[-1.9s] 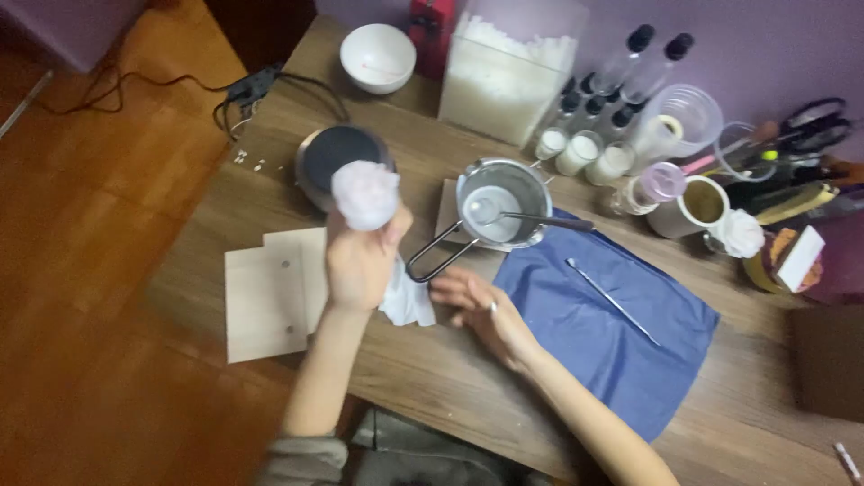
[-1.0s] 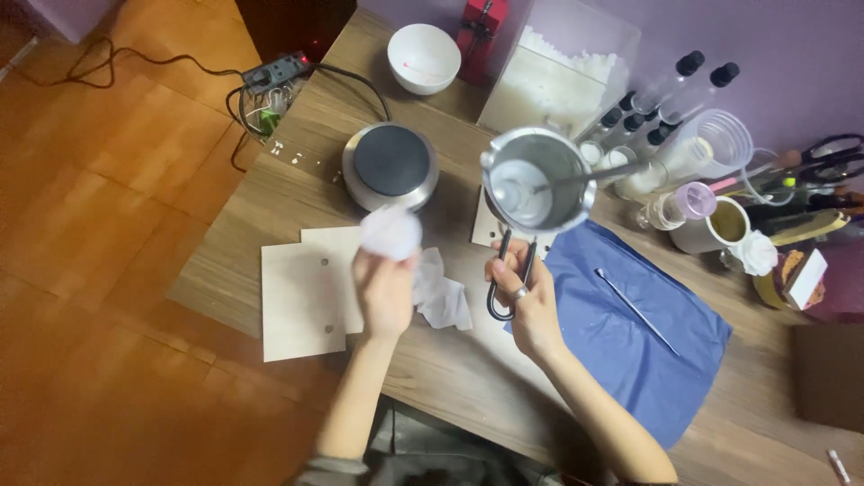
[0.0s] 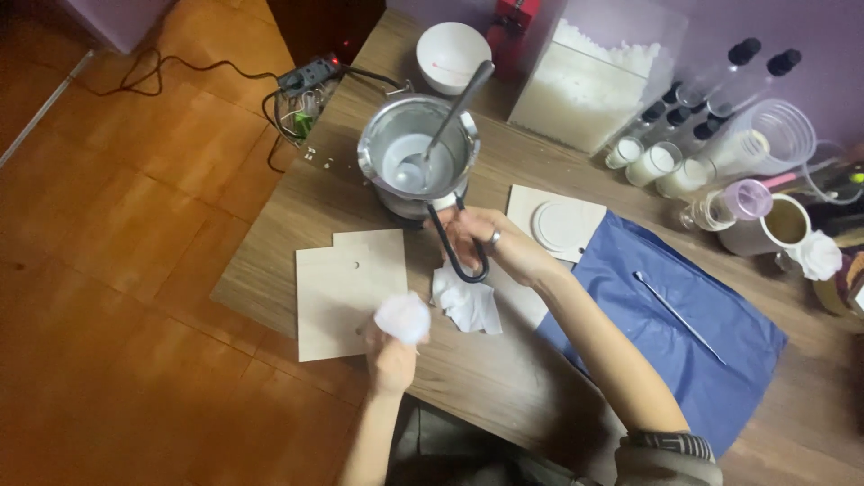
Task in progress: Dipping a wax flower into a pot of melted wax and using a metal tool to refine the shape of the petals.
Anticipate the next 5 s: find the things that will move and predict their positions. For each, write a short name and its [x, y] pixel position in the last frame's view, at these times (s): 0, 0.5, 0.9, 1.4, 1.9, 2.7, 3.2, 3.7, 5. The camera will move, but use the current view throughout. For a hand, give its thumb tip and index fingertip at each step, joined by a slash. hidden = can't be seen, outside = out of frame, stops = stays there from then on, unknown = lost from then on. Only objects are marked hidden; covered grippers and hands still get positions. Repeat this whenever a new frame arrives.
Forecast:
pale pink wax flower: [404, 319] [554, 337] [629, 336] [603, 310] [577, 240] [621, 269] [611, 260] [605, 258] [599, 254]
left hand: [400, 319]/[403, 309] [551, 333]/[558, 334] [626, 324]/[639, 345] [587, 296]/[591, 304] [545, 237]/[553, 253] [585, 264]/[591, 268] [576, 259]/[583, 266] [571, 258]/[577, 264] [564, 256]/[573, 260]
right hand: [461, 214]/[434, 225] [569, 321]/[561, 312] [631, 352]/[624, 321] [589, 305]/[594, 269] [501, 243]/[505, 240] [456, 227]/[470, 237] [417, 231]/[454, 230] [421, 236]/[457, 229] [444, 232]/[458, 231]

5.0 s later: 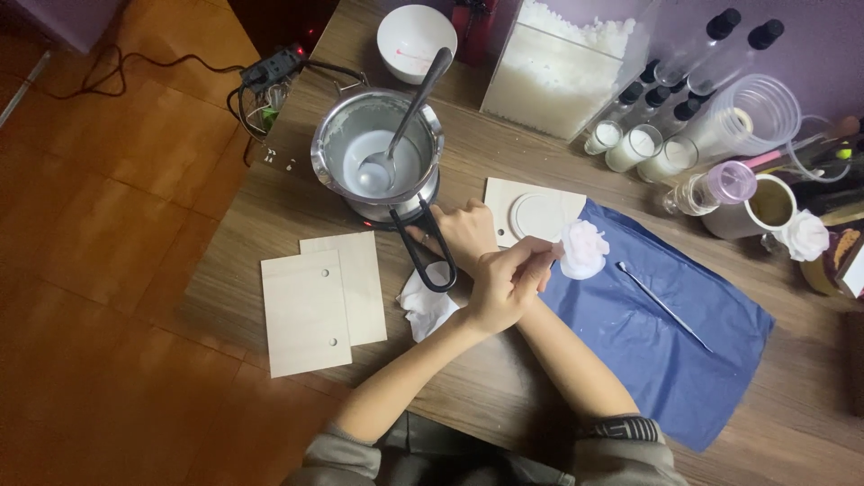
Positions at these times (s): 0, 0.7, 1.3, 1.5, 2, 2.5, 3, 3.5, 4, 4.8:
pale pink wax flower: [583, 250] [567, 275] [549, 269] [547, 266] [557, 271] [557, 271] [555, 270] [554, 268] [551, 266] [533, 252]
metal spoon: [408, 119] [408, 119] [405, 115] [400, 91] [404, 112] [414, 148] [404, 143] [413, 158] [406, 147] [415, 155]
left hand: [547, 254]/[557, 256] [541, 261]/[547, 282] [520, 260]/[530, 278] [517, 270]/[531, 265] [527, 262]/[536, 281] [526, 261]/[536, 280] [525, 262]/[534, 279] [528, 262]/[535, 279] [524, 261]/[533, 275] [507, 251]/[520, 264]
right hand: [425, 229]/[439, 227] [497, 85]/[485, 94] [422, 60]/[425, 74] [433, 51]/[429, 56] [427, 92]/[423, 90] [435, 140]/[431, 142] [429, 146]/[422, 151] [443, 164]/[433, 171] [437, 151]/[420, 159] [454, 160]/[438, 168]

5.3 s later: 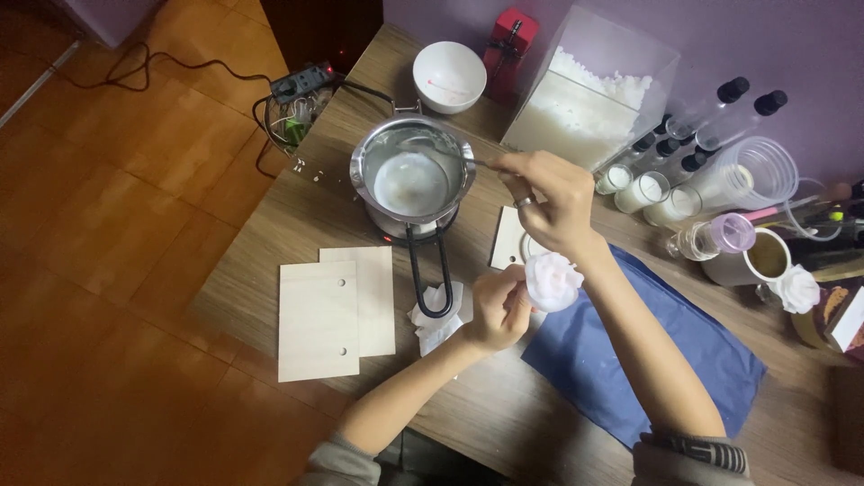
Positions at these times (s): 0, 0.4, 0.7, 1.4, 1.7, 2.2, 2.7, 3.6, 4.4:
pale pink wax flower: [552, 281] [554, 283] [554, 282] [554, 282] [553, 285] [551, 281] [538, 270] [545, 269] [547, 274]
metal spoon: [462, 159] [459, 169] [458, 168] [460, 165] [465, 148] [471, 144] [469, 150] [467, 167] [463, 173]
right hand: [502, 168]/[490, 166] [486, 178]/[479, 180] [484, 175]/[479, 174] [502, 160]/[493, 167] [510, 152]/[499, 147] [512, 148]/[500, 141] [512, 151]/[501, 149] [519, 156]/[502, 149] [510, 158]/[491, 159]

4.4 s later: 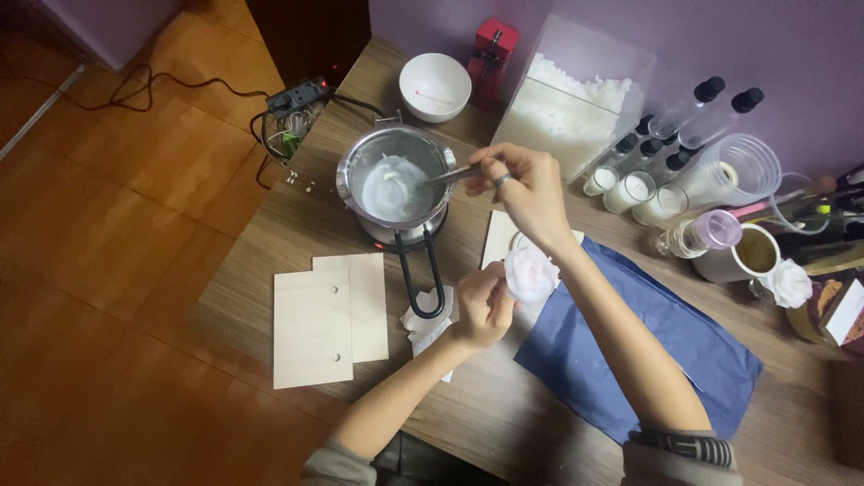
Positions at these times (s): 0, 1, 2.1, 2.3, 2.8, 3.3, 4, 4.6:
metal spoon: [443, 178] [430, 181] [420, 185] [420, 186] [422, 181] [430, 186] [433, 165] [435, 170]
right hand: [488, 162]/[469, 163] [470, 182]/[448, 189] [464, 186]/[442, 203] [461, 187]/[444, 204] [476, 185]/[454, 199] [471, 184]/[455, 199] [476, 172]/[457, 177] [472, 165]/[463, 163]

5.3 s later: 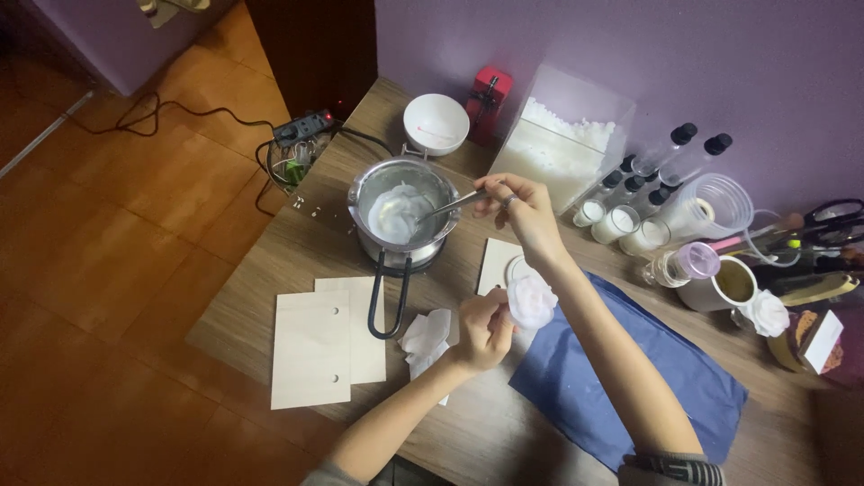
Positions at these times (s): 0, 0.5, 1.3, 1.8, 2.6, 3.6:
pale pink wax flower: [532, 300] [531, 297] [533, 301] [537, 320] [616, 353] [753, 285]
left hand: [512, 301]/[519, 312] [511, 299]/[518, 312] [513, 300]/[520, 315] [523, 317]/[525, 337] [598, 346]/[604, 332] [583, 339]/[593, 335]
right hand: [491, 183]/[475, 187] [502, 176]/[486, 176] [492, 183]/[482, 174] [541, 333]/[537, 308] [609, 358]/[618, 353] [745, 291]/[769, 295]

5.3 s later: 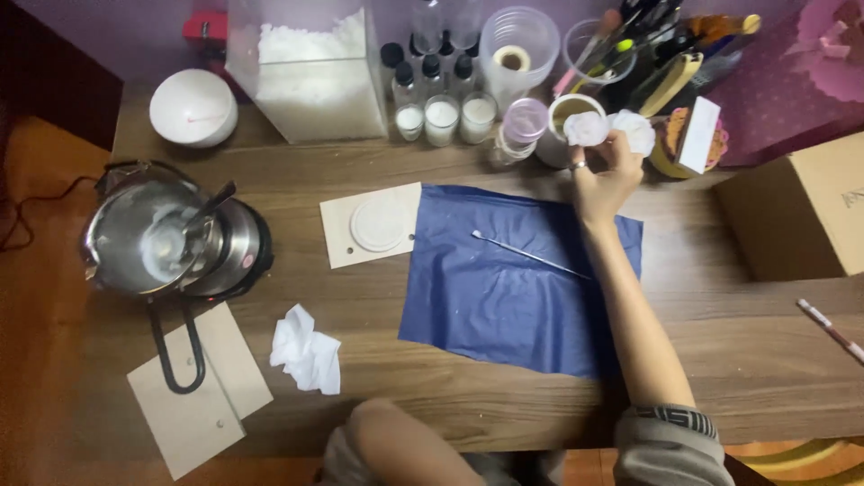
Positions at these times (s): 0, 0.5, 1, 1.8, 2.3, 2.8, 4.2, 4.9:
thin metal sculpting tool: [532, 255] [532, 255] [532, 255] [532, 255] [532, 255] [532, 253] [465, 239] [478, 243]
right hand: [577, 145]/[591, 141] [570, 150]/[582, 139] [571, 148]/[587, 144] [570, 150]/[585, 119] [567, 155]/[595, 107] [512, 250]/[518, 242] [434, 225]/[430, 224] [445, 231]/[435, 235]

